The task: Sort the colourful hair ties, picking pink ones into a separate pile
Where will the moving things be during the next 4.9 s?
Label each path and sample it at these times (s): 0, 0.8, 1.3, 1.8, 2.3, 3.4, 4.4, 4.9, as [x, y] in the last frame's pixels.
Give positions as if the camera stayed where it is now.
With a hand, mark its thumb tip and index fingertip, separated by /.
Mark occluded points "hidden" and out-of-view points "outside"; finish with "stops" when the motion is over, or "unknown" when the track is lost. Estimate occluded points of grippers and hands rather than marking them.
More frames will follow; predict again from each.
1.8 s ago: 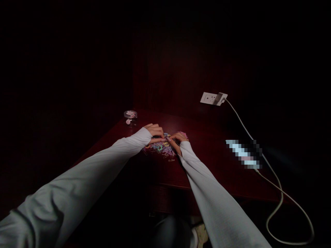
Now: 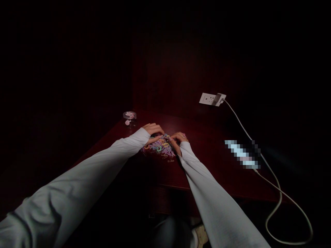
pink hair tie: hidden [167, 137] [167, 137] [167, 137] [168, 138] [185, 133] hidden hidden
left hand: [162, 135]/[163, 136] [165, 138]/[163, 138] [165, 138]/[163, 139] [166, 140]/[164, 139] [165, 139]/[164, 140] [164, 139]/[161, 139] [161, 132]/[159, 133] [160, 128]/[165, 132]
right hand: [167, 136]/[169, 141] [166, 137]/[168, 141] [167, 136]/[168, 141] [167, 136]/[168, 142] [165, 137]/[166, 142] [186, 130]/[185, 135] [183, 131]/[179, 130] [166, 133]/[162, 135]

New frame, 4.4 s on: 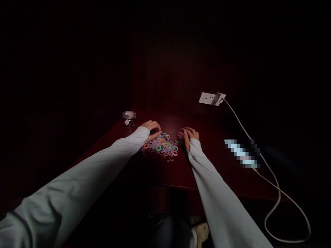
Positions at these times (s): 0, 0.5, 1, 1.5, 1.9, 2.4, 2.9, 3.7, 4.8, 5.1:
left hand: [161, 131]/[159, 132] [160, 127]/[165, 131] [162, 132]/[165, 133] [160, 150]/[166, 141] [160, 144]/[166, 138] [162, 140]/[165, 133] [162, 142]/[166, 132] [162, 145]/[167, 135] [165, 140]/[166, 140] [164, 139]/[166, 140]
right hand: [183, 131]/[179, 130] [166, 132]/[162, 135] [175, 129]/[165, 132] [173, 132]/[167, 136] [170, 134]/[166, 136] [167, 136]/[165, 137] [165, 136]/[164, 134] [168, 134]/[166, 136] stops

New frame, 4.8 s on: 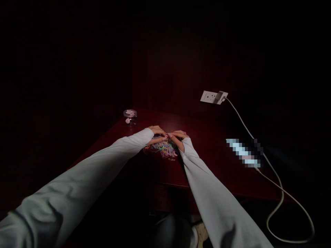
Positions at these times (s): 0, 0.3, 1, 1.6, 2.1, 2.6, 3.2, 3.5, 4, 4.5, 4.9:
pink hair tie: [168, 135] [168, 135] [168, 133] [168, 134] [168, 133] [175, 130] [182, 134] hidden hidden hidden hidden
left hand: [165, 139]/[167, 139] [165, 138]/[166, 139] [165, 136]/[166, 138] [165, 134]/[165, 137] [164, 133]/[163, 137] [164, 133]/[161, 138] [161, 132]/[159, 134] [159, 130]/[158, 131] [161, 148]/[165, 135] [161, 142]/[163, 136] [161, 136]/[162, 133]
right hand: [167, 134]/[166, 134] [168, 133]/[166, 133] [168, 132]/[167, 133] [169, 133]/[167, 135] [169, 132]/[168, 137] [176, 128]/[176, 132] [188, 129]/[188, 134] [180, 128]/[176, 132] [164, 145]/[163, 138] [163, 147]/[163, 138] [166, 140]/[167, 136]

